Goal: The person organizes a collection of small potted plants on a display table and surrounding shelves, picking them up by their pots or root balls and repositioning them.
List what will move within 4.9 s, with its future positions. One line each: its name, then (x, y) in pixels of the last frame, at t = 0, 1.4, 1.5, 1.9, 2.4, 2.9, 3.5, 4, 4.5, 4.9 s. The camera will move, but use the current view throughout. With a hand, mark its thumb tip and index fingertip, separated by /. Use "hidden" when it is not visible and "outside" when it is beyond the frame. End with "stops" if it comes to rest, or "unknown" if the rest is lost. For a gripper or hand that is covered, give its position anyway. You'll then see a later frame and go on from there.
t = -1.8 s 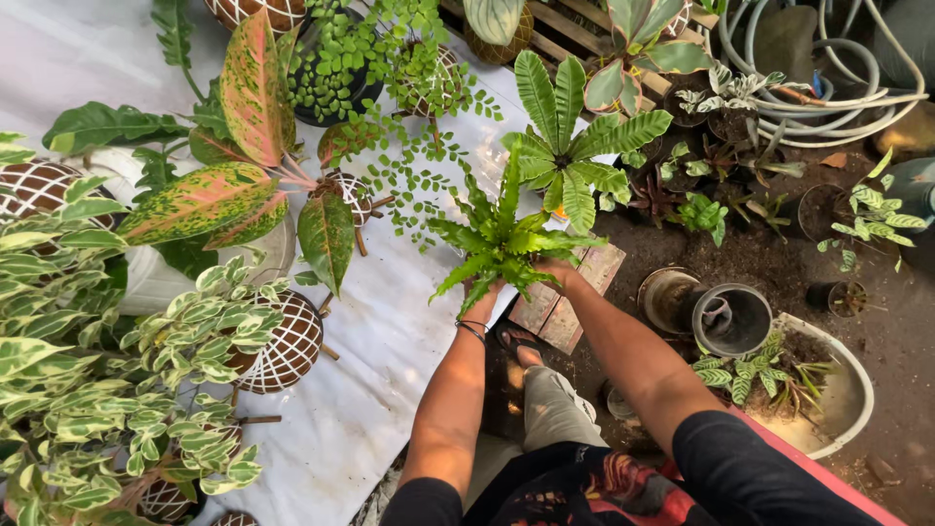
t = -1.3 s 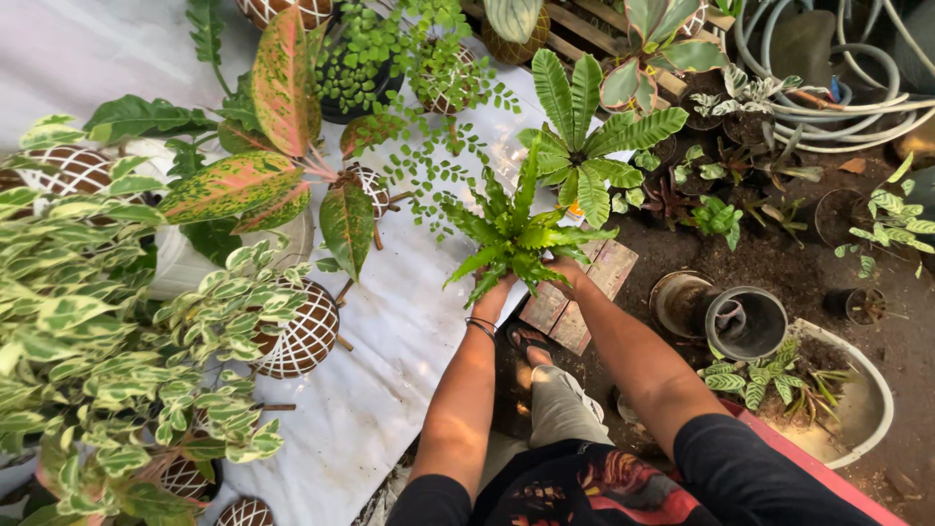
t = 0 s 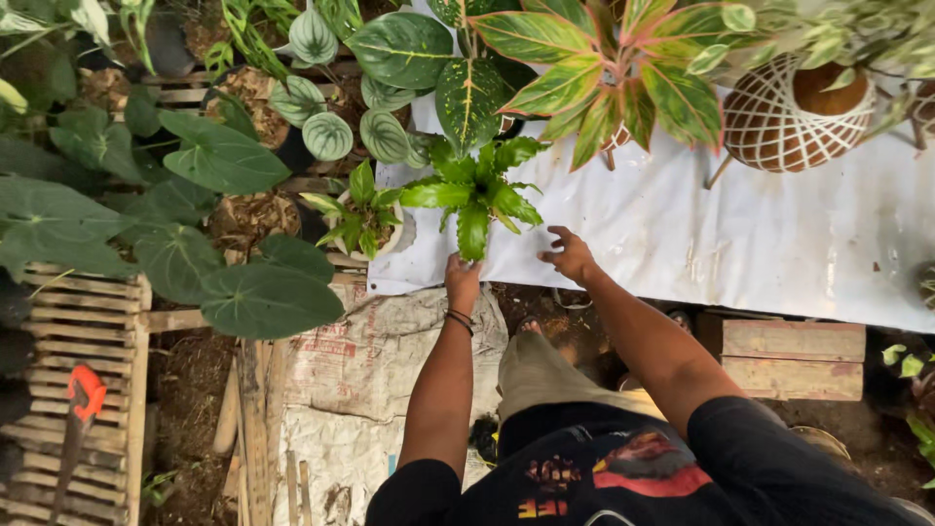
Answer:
broad-leaved wavy fern in a netted ball: (475, 194) (645, 245) (660, 246) (683, 258) (710, 282) (714, 288) (731, 309) (826, 303) (813, 283) (824, 279)
small green fern leaf piece: hidden hidden hidden hidden (779, 314) (791, 343) hidden hidden hidden hidden
left hand: (483, 255)/(472, 251) (650, 283)/(642, 264) (664, 280)/(660, 273) (679, 291)/(664, 279) (717, 328)/(705, 301) (730, 334)/(707, 297) (710, 312)/(709, 288) (836, 283)/(840, 278) (773, 287)/(789, 276) (818, 290)/(824, 264)
right hand: (541, 255)/(552, 230) (663, 276)/(673, 261) (678, 276)/(690, 266) (713, 283)/(714, 290) (747, 316)/(747, 314) (760, 355)/(764, 363) (718, 362)/(732, 343) (806, 330)/(815, 313) (828, 298)/(875, 283) (807, 301)/(824, 283)

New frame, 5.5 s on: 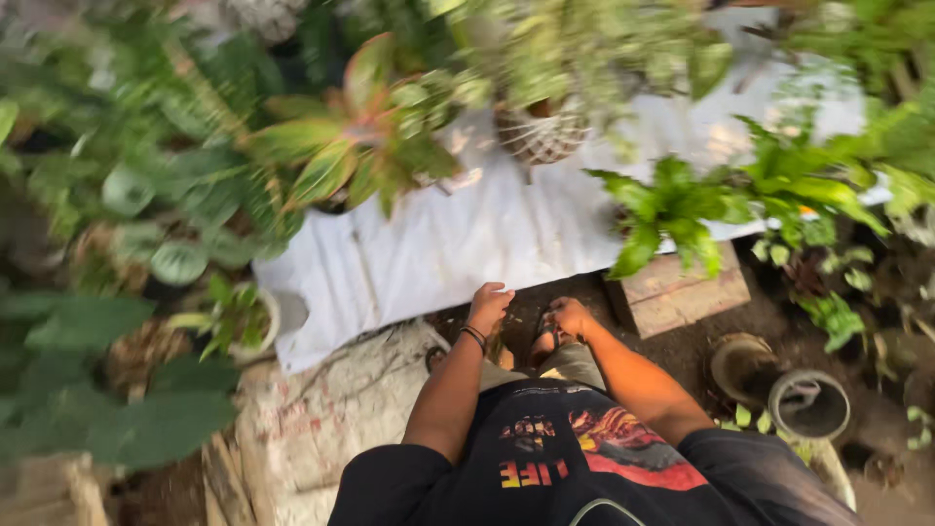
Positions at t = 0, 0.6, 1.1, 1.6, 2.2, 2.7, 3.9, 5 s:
left hand: (517, 290)/(506, 283) (326, 366)/(326, 362) (236, 362)/(248, 341) (247, 347)/(248, 343) (297, 354)/(312, 356) (352, 332)/(357, 331) (343, 254)/(338, 254) (376, 324)/(375, 322)
right hand: (541, 314)/(541, 305) (361, 354)/(367, 345) (287, 332)/(293, 319) (290, 331)/(291, 320) (326, 332)/(327, 325) (387, 317)/(389, 313) (394, 278)/(399, 276) (399, 324)/(405, 319)

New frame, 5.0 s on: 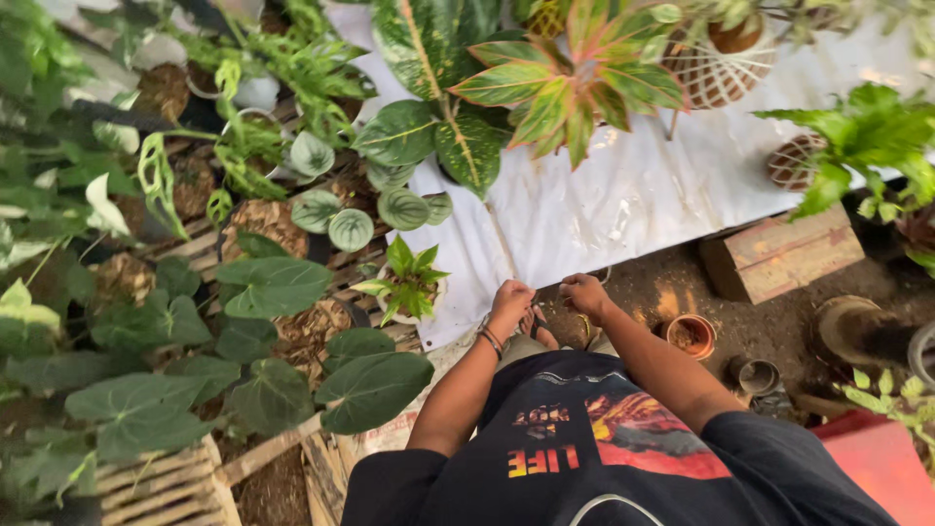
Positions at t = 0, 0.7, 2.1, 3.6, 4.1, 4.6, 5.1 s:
left hand: (537, 285)/(531, 285) (782, 505)/(791, 505) outside outside outside outside outside
right hand: (559, 284)/(559, 281) (646, 362)/(649, 350) (710, 517)/(711, 519) outside outside outside outside

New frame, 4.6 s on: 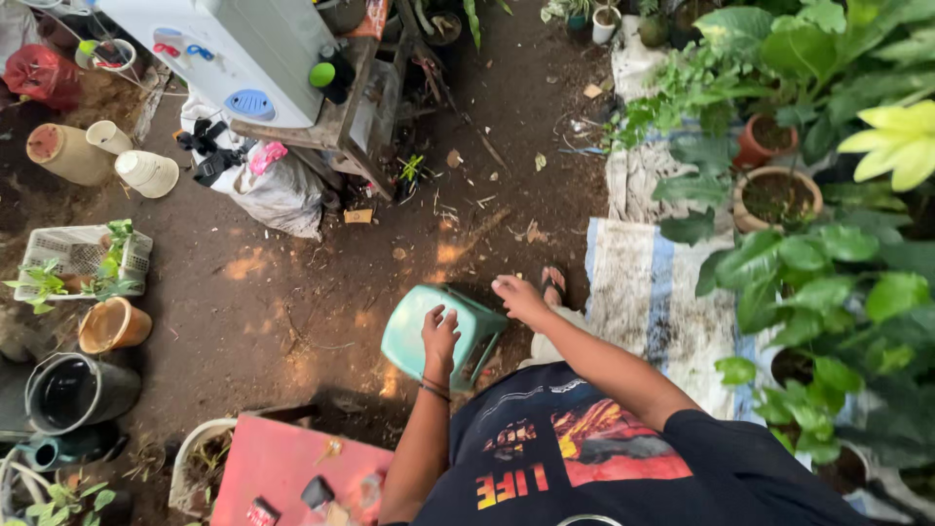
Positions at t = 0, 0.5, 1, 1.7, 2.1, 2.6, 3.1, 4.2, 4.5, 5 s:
left hand: (453, 309)/(443, 304) (470, 162)/(461, 163) (448, 109)/(442, 115) (429, 56)/(423, 64) (449, 0)/(443, 12) outside outside outside outside outside
right hand: (496, 283)/(499, 278) (486, 138)/(488, 139) (473, 79)/(473, 91) (446, 35)/(447, 48) outside outside outside outside outside outside

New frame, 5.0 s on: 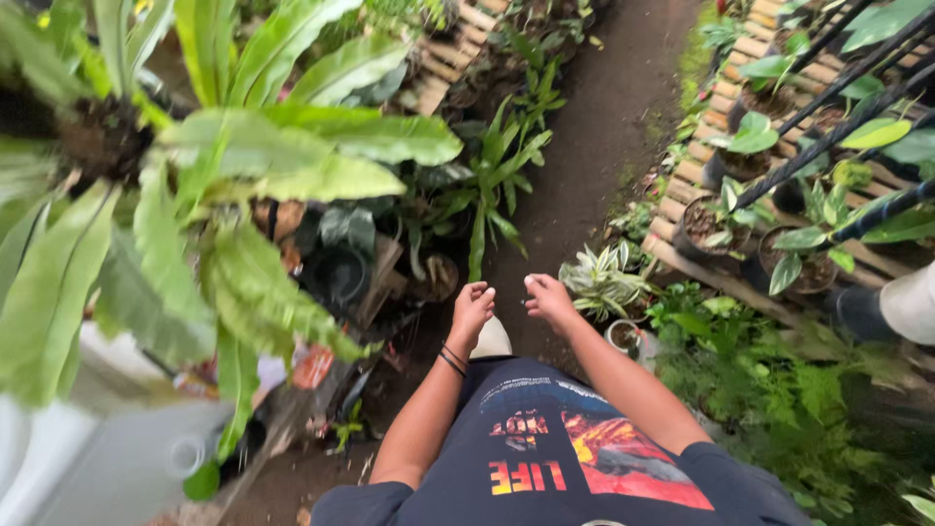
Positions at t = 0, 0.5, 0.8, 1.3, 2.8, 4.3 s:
left hand: (493, 290)/(487, 284) (515, 144)/(512, 143) (533, 95)/(529, 99) outside outside outside
right hand: (527, 280)/(525, 279) (541, 146)/(541, 150) (558, 100)/(557, 107) outside outside outside

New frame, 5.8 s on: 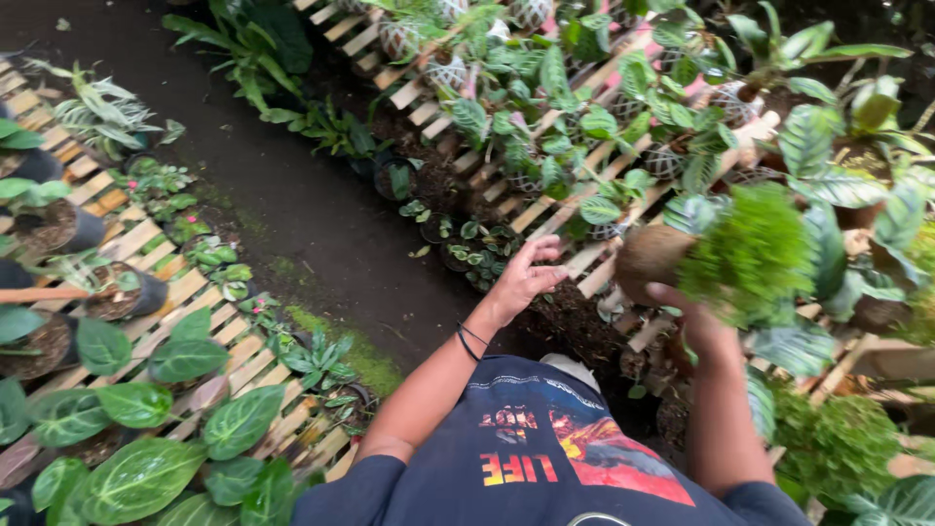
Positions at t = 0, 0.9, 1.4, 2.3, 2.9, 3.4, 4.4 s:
bushy bright green plant in a brown fiber ball: (709, 260) (263, 159) (243, 49) outside outside outside outside
left hand: (561, 269)/(557, 242) (254, 193)/(284, 179) (233, 73)/(240, 68) (262, 6)/(282, 10) outside/(283, 7) outside outside/(306, 6)
right hand: (653, 290)/(685, 256) (295, 174)/(293, 147) (250, 62)/(264, 43) (363, 45)/(373, 48) (339, 29)/(349, 34) outside outside

